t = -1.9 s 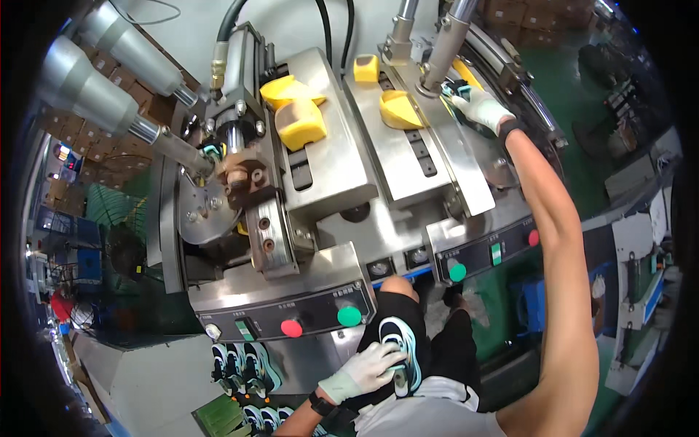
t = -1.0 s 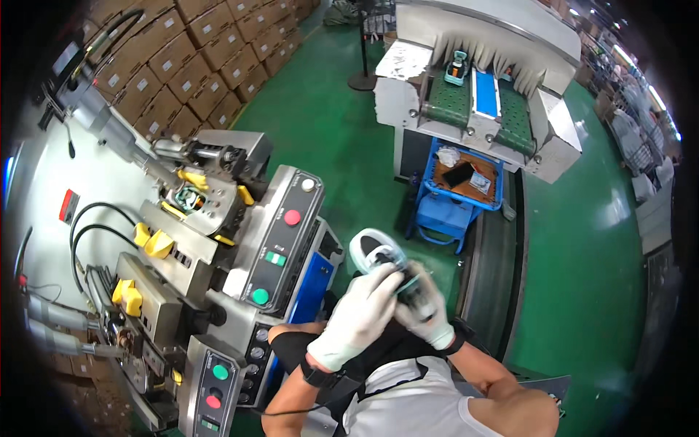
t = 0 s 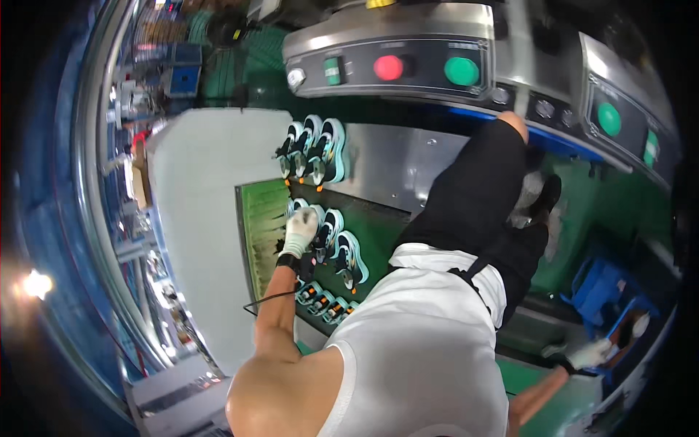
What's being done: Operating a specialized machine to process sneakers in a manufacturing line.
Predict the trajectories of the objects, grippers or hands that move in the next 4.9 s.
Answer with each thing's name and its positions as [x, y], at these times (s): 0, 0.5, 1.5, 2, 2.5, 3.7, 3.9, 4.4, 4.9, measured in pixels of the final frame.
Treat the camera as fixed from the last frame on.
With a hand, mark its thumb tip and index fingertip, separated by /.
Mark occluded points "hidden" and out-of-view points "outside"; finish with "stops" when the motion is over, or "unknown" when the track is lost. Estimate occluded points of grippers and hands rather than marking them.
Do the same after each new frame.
black and mint sneaker: outside outside outside outside outside [331, 164] [341, 150] [355, 168] hidden
black and mint sneaker: [349, 259] [367, 219] [521, 180] [540, 183] [545, 179] outside outside outside outside
left hand: [313, 213]/[311, 210] [372, 232]/[358, 216] [343, 22]/outside outside outside [375, 192]/[360, 174] [378, 184]/[362, 166] [366, 179]/[357, 165] [573, 337]/[619, 294]
right hand: [607, 336]/[606, 339] [512, 179]/[515, 162] [535, 235]/[523, 167] [537, 240]/[547, 192] [540, 242]/[540, 198] outside outside [453, 136]/[463, 96] [581, 280]/[620, 316]

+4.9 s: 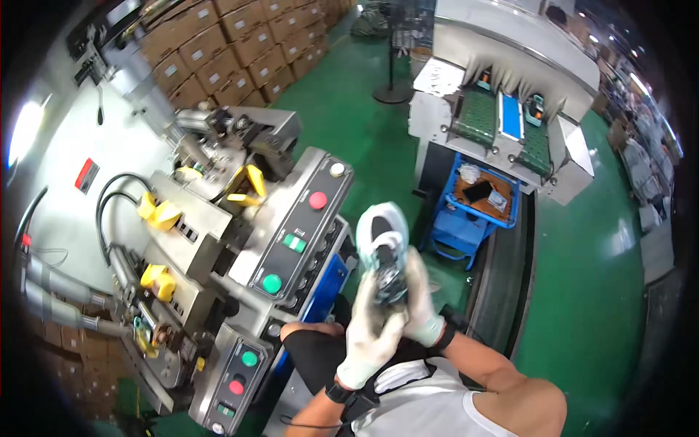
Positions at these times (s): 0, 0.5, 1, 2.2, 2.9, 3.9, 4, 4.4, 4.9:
black and mint sneaker: [197, 167] [197, 167] [197, 167] [197, 167] [197, 167] [237, 215] [271, 281] [319, 372] [305, 377]
black and mint sneaker: [384, 257] [486, 107] hidden hidden [477, 94] hidden hidden hidden hidden
black and mint sneaker: hidden hidden outside [282, 422] [390, 299] [347, 230] [308, 203] [232, 185] [201, 212]
left hand: [403, 316]/[376, 276] [375, 339]/[369, 322] outside [306, 417]/[291, 416] [236, 228]/[225, 210] [217, 244]/[218, 219] [256, 316]/[260, 289] [333, 391]/[330, 372] [319, 390]/[314, 373]
right hand: [383, 303]/[405, 259] [484, 110]/[494, 102] [392, 227]/[398, 213] [319, 413]/[281, 410] [414, 304]/[394, 300] [370, 247]/[365, 231] [333, 218]/[330, 206] [235, 187]/[237, 176] [267, 294]/[247, 262]

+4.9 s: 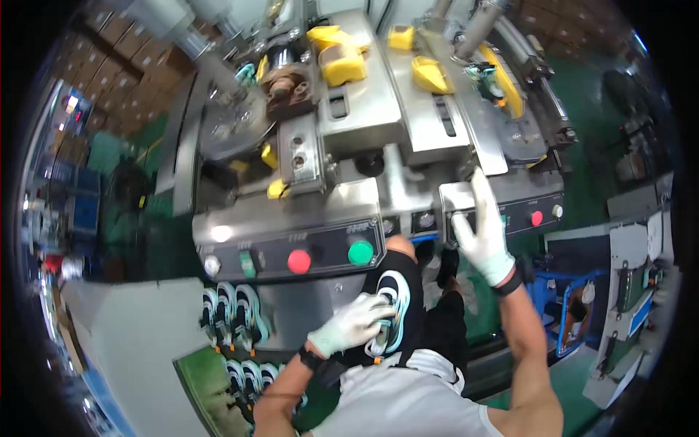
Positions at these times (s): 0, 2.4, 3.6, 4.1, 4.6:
black and mint sneaker: [247, 74] [247, 74] [247, 74] [273, 104] [232, 171]
black and mint sneaker: hidden [384, 342] [431, 298] [439, 313] [424, 272]
left hand: [378, 327]/[394, 312] [341, 387]/[337, 344] [268, 134]/[264, 116] [283, 102]/[262, 94] [227, 192]/[211, 174]
right hand: [454, 216]/[476, 175] [377, 318]/[364, 303] [458, 327]/[430, 287] [465, 345]/[444, 301] [438, 310]/[440, 267]

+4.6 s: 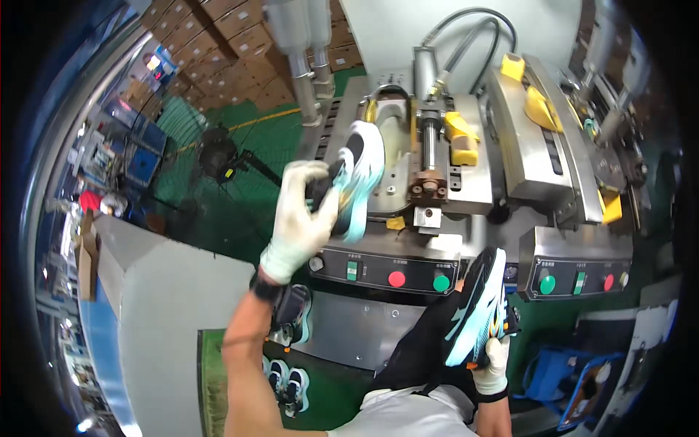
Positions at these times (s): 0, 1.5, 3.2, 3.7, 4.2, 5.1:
black and mint sneaker: [352, 180] [329, 329] hidden hidden hidden hidden
black and mint sneaker: [482, 309] [382, 138] stops
black and mint sneaker: hidden hidden hidden outside [320, 414] [558, 364]
left hand: [331, 198]/[321, 176] [340, 330]/[328, 316] [269, 390]/[263, 388] outside [334, 405]/[329, 403] [573, 180]/[578, 161]
right hand: [489, 343]/[494, 308] [431, 281]/[437, 247] [586, 343]/[592, 341] [533, 284]/[536, 271] [451, 334]/[447, 311] [539, 383]/[533, 370]

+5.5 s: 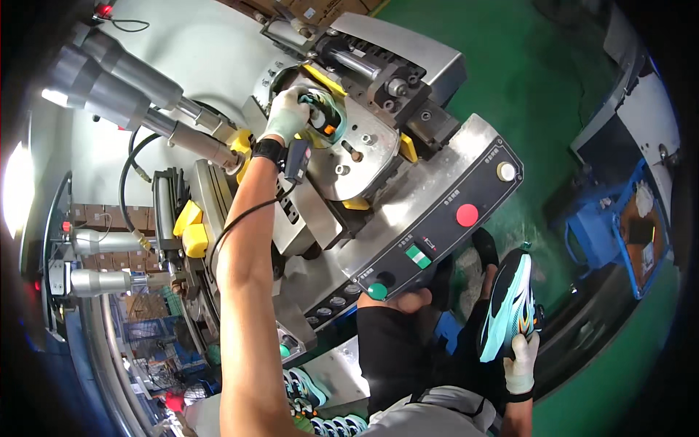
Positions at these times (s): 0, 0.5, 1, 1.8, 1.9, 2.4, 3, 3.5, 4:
black and mint sneaker: [318, 114] [327, 327] [370, 366] [374, 375] [396, 378] hidden hidden hidden hidden
black and mint sneaker: [510, 306] [386, 209] [316, 102] [252, 97] stops
black and mint sneaker: outside outside outside outside outside outside outside outside [358, 432]
left hand: [304, 101]/[308, 88] [302, 335]/[309, 324] [362, 381]/[371, 371] [371, 379]/[374, 368] [385, 384]/[390, 375] outside/[498, 435] outside outside outside/[358, 431]
right hand: [515, 337]/[518, 323] [454, 207]/[456, 189] [329, 104]/[333, 90] [407, 385]/[412, 336] [409, 409]/[417, 368] unknown

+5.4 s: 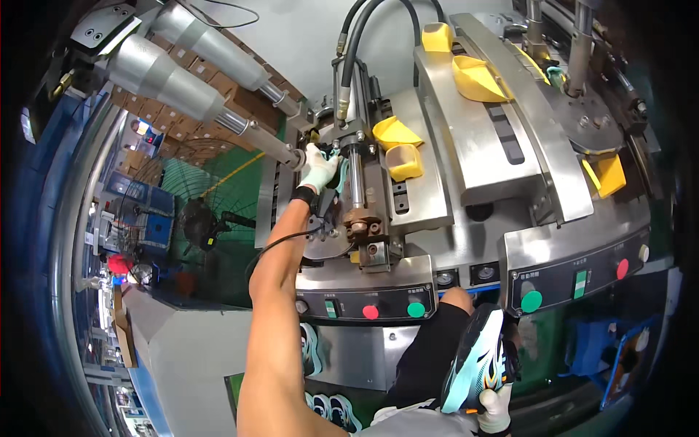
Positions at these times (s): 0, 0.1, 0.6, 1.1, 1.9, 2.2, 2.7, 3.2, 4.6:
black and mint sneaker: [333, 169] [322, 170] [274, 273] [339, 356] [356, 357] [476, 358] hidden hidden hidden
black and mint sneaker: [481, 359] [477, 356] [404, 252] [366, 142] [324, 171] [324, 171] hidden hidden hidden
left hand: [340, 157]/[317, 149] [333, 153]/[313, 149] [276, 301]/[248, 283] [351, 368]/[335, 358] [360, 367]/[347, 350] [464, 385]/[457, 357] [504, 404]/[527, 391] [287, 401]/[284, 398] outside
right hand: [484, 396]/[500, 350] [484, 392]/[501, 349] [398, 289]/[407, 259] [352, 143]/[359, 136] [412, 341]/[417, 305] [433, 406]/[471, 374] unknown

